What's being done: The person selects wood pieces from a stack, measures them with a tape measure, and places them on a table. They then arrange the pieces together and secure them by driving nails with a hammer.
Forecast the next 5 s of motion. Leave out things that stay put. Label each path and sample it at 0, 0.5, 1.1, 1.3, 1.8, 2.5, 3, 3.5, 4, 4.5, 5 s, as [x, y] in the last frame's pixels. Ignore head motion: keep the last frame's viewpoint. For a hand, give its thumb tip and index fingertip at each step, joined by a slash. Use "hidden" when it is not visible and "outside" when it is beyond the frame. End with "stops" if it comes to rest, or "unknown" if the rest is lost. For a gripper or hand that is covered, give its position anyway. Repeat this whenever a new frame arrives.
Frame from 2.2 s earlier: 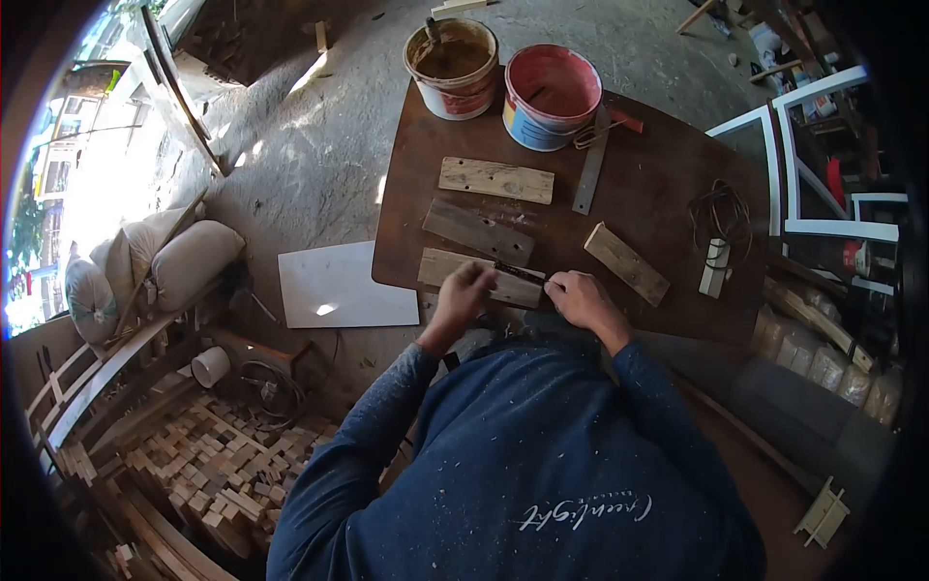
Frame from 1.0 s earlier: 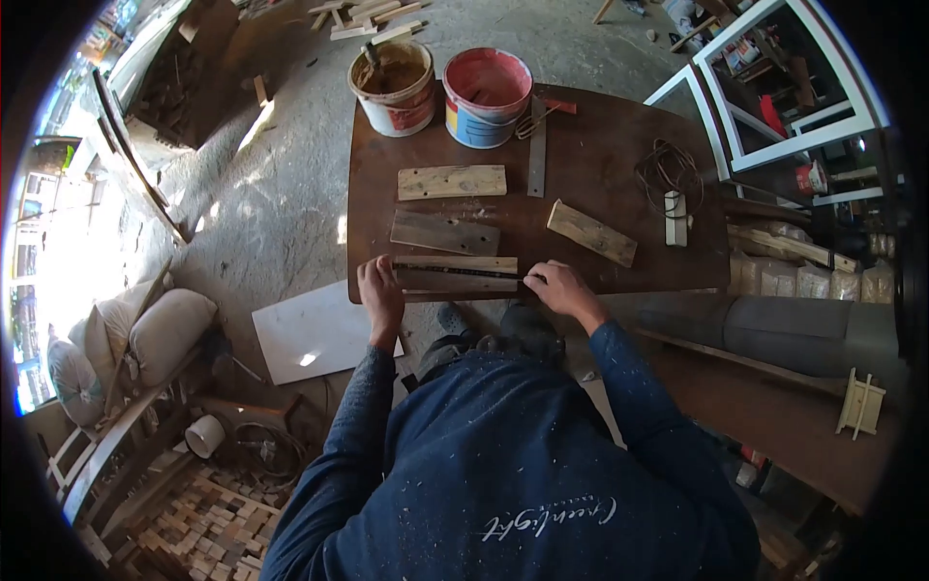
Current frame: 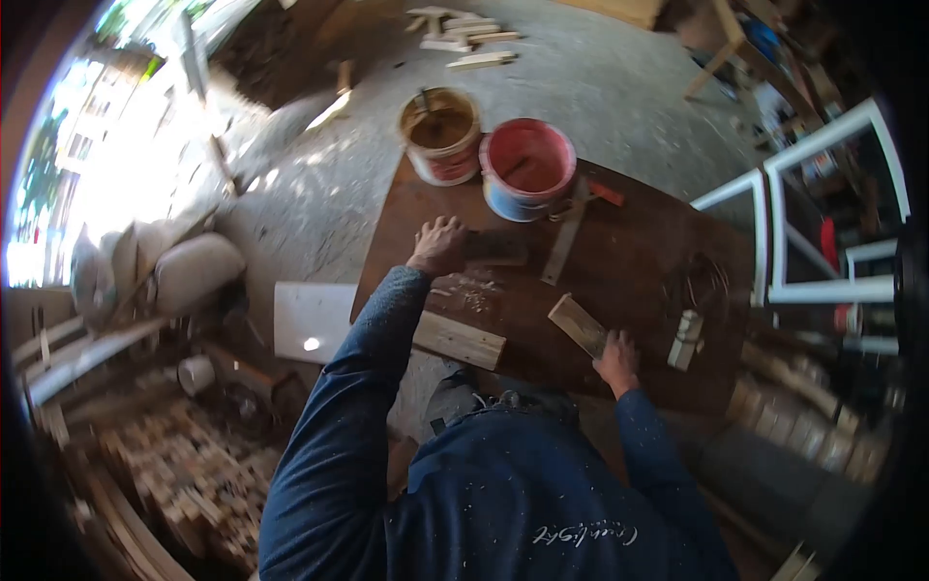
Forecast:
tape measure with black blade: [541, 403] [436, 416] [400, 567] [411, 548] [406, 555] [399, 565] [397, 570] [379, 534] [386, 540] [378, 546] [392, 539]
dark weathered short plank: [482, 248] [383, 430] [392, 573] outside outside stops
light short plank with nail holes: [486, 260] [387, 418] [404, 577] outside hidden hidden hidden hidden hidden hidden hidden
brown short plank with knots: [584, 328] [384, 394] [424, 562] outside hidden hidden hidden hidden hidden hidden hidden
wide tan grained plank: hidden hidden hidden hidden outside outside outside outside outside [367, 578] outside
left hand: [456, 261]/[462, 230] [393, 454]/[394, 414] [395, 573]/[398, 560] outside outside outside outside outside outside/[362, 571] outside/[376, 576] outside
right hand: [595, 363]/[615, 332] [410, 428]/[414, 404] [406, 578]/[390, 562] [405, 562]/[403, 546] [441, 511]/[439, 496] [399, 576]/[392, 555] [414, 580]/[392, 563] [385, 547]/[384, 528] [391, 557]/[388, 533] [381, 559]/[379, 540] [394, 551]/[394, 533]

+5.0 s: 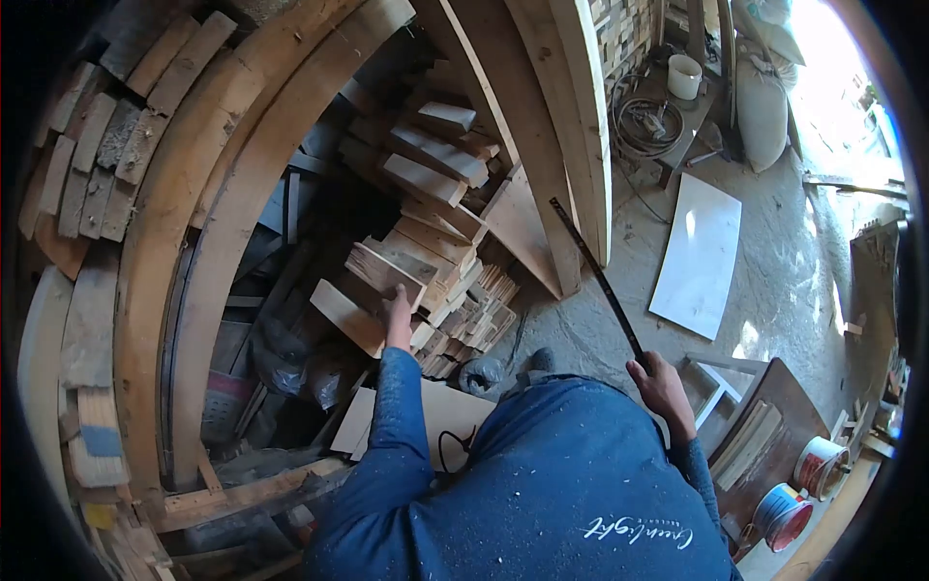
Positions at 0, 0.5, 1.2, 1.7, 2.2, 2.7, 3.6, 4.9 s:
tape measure with black blade: [644, 365] [628, 368] [634, 392] [646, 392] [690, 420] [700, 422] [661, 407] [660, 372]
pale narrow plank: hidden [442, 220] [395, 202] [544, 308] [617, 339] [610, 350] [445, 221] hidden
thick brown wood piece: [424, 180] [424, 180] [424, 180] [424, 180] [424, 180] [424, 180] [424, 180] [350, 189]
left hand: [398, 287]/[385, 295] [436, 223]/[439, 225] [406, 205]/[400, 207] [548, 316]/[548, 296] [619, 353]/[610, 327] [605, 354]/[599, 341] [438, 200]/[419, 207] [363, 209]/[369, 206]
right hand: [632, 364]/[643, 364] [613, 365]/[627, 364] [621, 389]/[633, 389] [634, 395]/[641, 384] [680, 426]/[685, 409] [694, 427]/[695, 416] [652, 408]/[656, 415] [646, 389]/[647, 392]

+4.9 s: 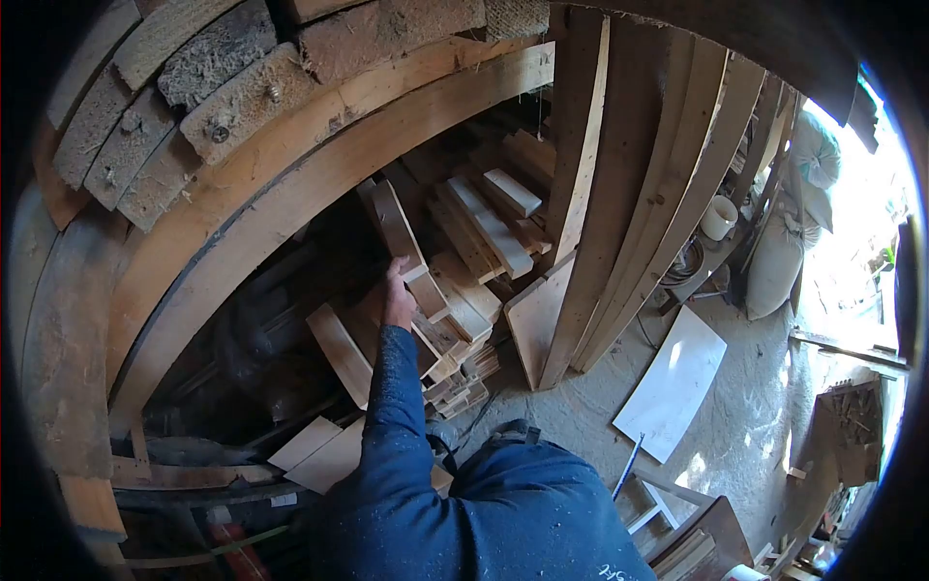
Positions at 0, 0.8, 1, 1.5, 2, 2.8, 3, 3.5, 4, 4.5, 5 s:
tape measure with black blade: [618, 489] [611, 493] [605, 506] [674, 483] [717, 465] [726, 368] [724, 366] [738, 425] [724, 451] [746, 446] [763, 441]
thick brown wood piece: [396, 229] [466, 254] hidden hidden hidden hidden hidden hidden hidden hidden hidden
left hand: [405, 258]/[409, 256] [493, 281]/[459, 274] [500, 276]/[470, 267] [630, 379]/[620, 366] [646, 409]/[636, 410] [726, 365]/[717, 368] [718, 356]/[709, 357] [669, 304]/[666, 310] [669, 280]/[661, 288] [659, 280]/[652, 288] [752, 321]/[746, 322]
right hand: [601, 501]/[600, 503] [596, 515]/[597, 515] [590, 515]/[592, 516] [676, 480]/[672, 481] [717, 462]/[712, 466] [731, 365]/[726, 368] [729, 365]/[724, 366] [721, 433]/[718, 437] [726, 440]/[722, 446] [719, 439]/[712, 445] [769, 438]/[763, 440]

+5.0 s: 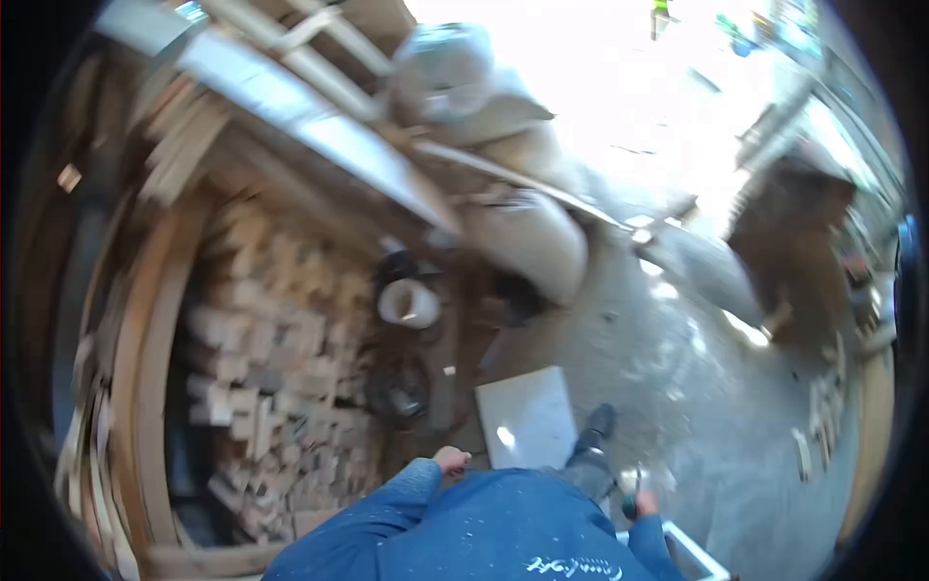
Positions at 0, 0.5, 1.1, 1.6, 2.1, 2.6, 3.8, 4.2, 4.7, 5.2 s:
tape measure with black blade: [631, 504] [714, 403] [694, 168] [684, 85] [656, 28] [660, 19] [718, 28] [737, 42] [761, 45] [748, 51]
left hand: [475, 458]/[469, 465] [619, 285]/[611, 296] [665, 140]/[665, 150] [552, 34]/[554, 36] [618, 10]/[619, 15] outside [719, 9]/[718, 11] [753, 34]/[752, 36] [798, 74]/[799, 76] [805, 102]/[809, 105]
right hand: [640, 493]/[632, 500] [720, 389]/[718, 396] [685, 156]/[683, 167] [677, 92]/[676, 99] [648, 25]/[649, 31] [658, 17]/[657, 20] [720, 29]/[718, 31] [740, 43]/[738, 45] [762, 47]/[761, 47] [747, 43]/[745, 43]

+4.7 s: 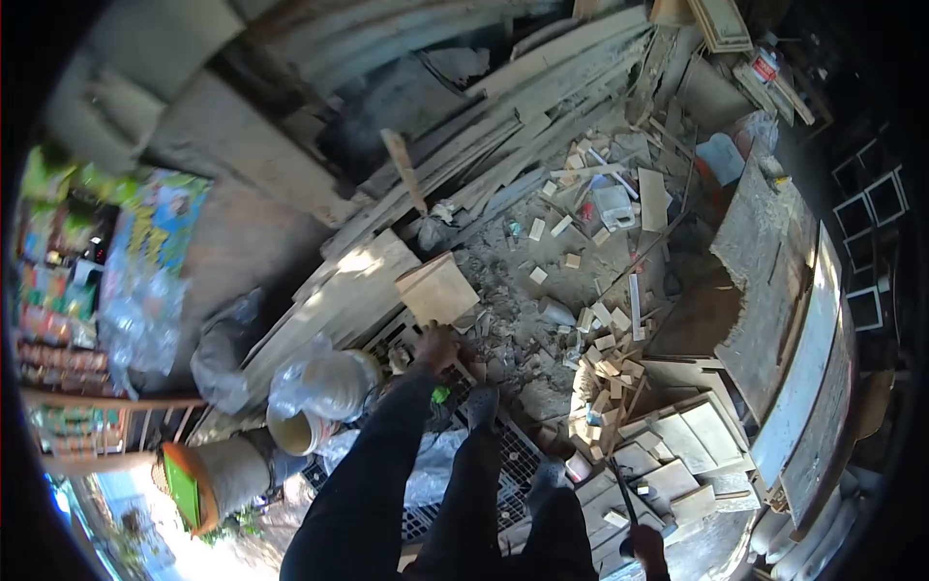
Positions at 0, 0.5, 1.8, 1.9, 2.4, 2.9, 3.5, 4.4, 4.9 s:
tape measure with black blade: [631, 543] [581, 546] hidden hidden hidden outside outside [737, 566] [723, 571]
stack of square boards with orange edge: [437, 290] [447, 296] outside outside outside [776, 555] [798, 525] [805, 503] [805, 503]
left hand: [457, 348]/[446, 336] [452, 288]/[445, 269] unknown
right hand: [627, 536]/[628, 538] [568, 566]/[568, 569] unknown

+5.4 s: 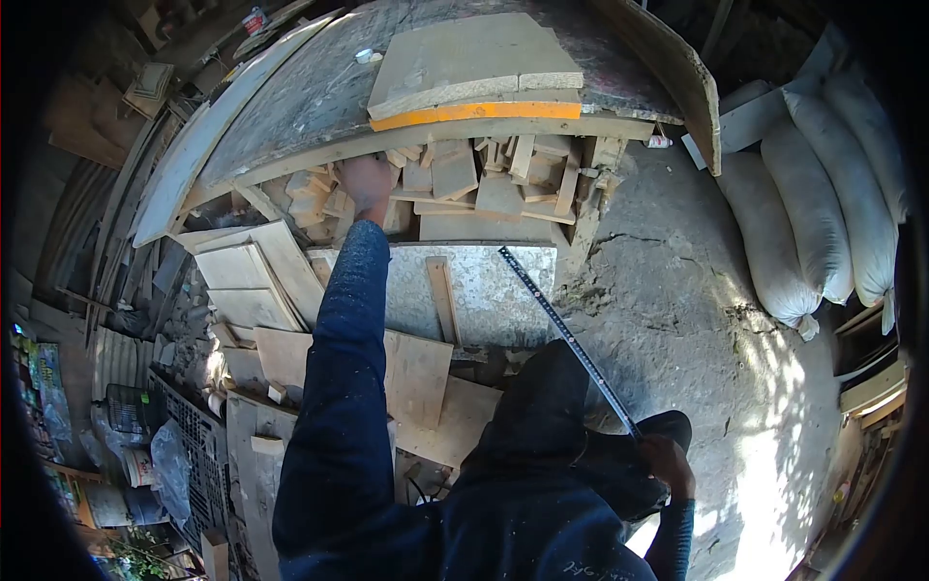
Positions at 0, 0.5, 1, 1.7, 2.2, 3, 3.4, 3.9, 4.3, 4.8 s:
tape measure with black blade: [646, 447] [621, 428] [645, 417] [635, 429] [616, 429] [609, 418] [583, 395] [579, 401] [579, 398] [608, 411]
yellowish narrow wood offcut: hidden hidden hidden [394, 252] [430, 206] hidden hidden hidden hidden hidden
dusty grey wood offcut: hidden hidden hidden hidden hidden [357, 192] [433, 263] [443, 258] [444, 252] [396, 166]
left hand: [381, 149]/[367, 137] [399, 150]/[382, 134] [382, 168]/[365, 153] [415, 289]/[414, 279] [445, 239]/[442, 229] [372, 215]/[345, 206] [442, 295]/[442, 289] [469, 295]/[464, 284] [466, 291]/[463, 281] [406, 159]/[397, 152]
right hand: [643, 447]/[643, 447] [615, 433]/[612, 426] [643, 417]/[641, 413] [628, 433]/[627, 430] [612, 430]/[609, 429] [607, 416]/[604, 414] [581, 392]/[579, 394] [579, 397]/[577, 398] [578, 392]/[577, 393] [608, 404]/[604, 406]

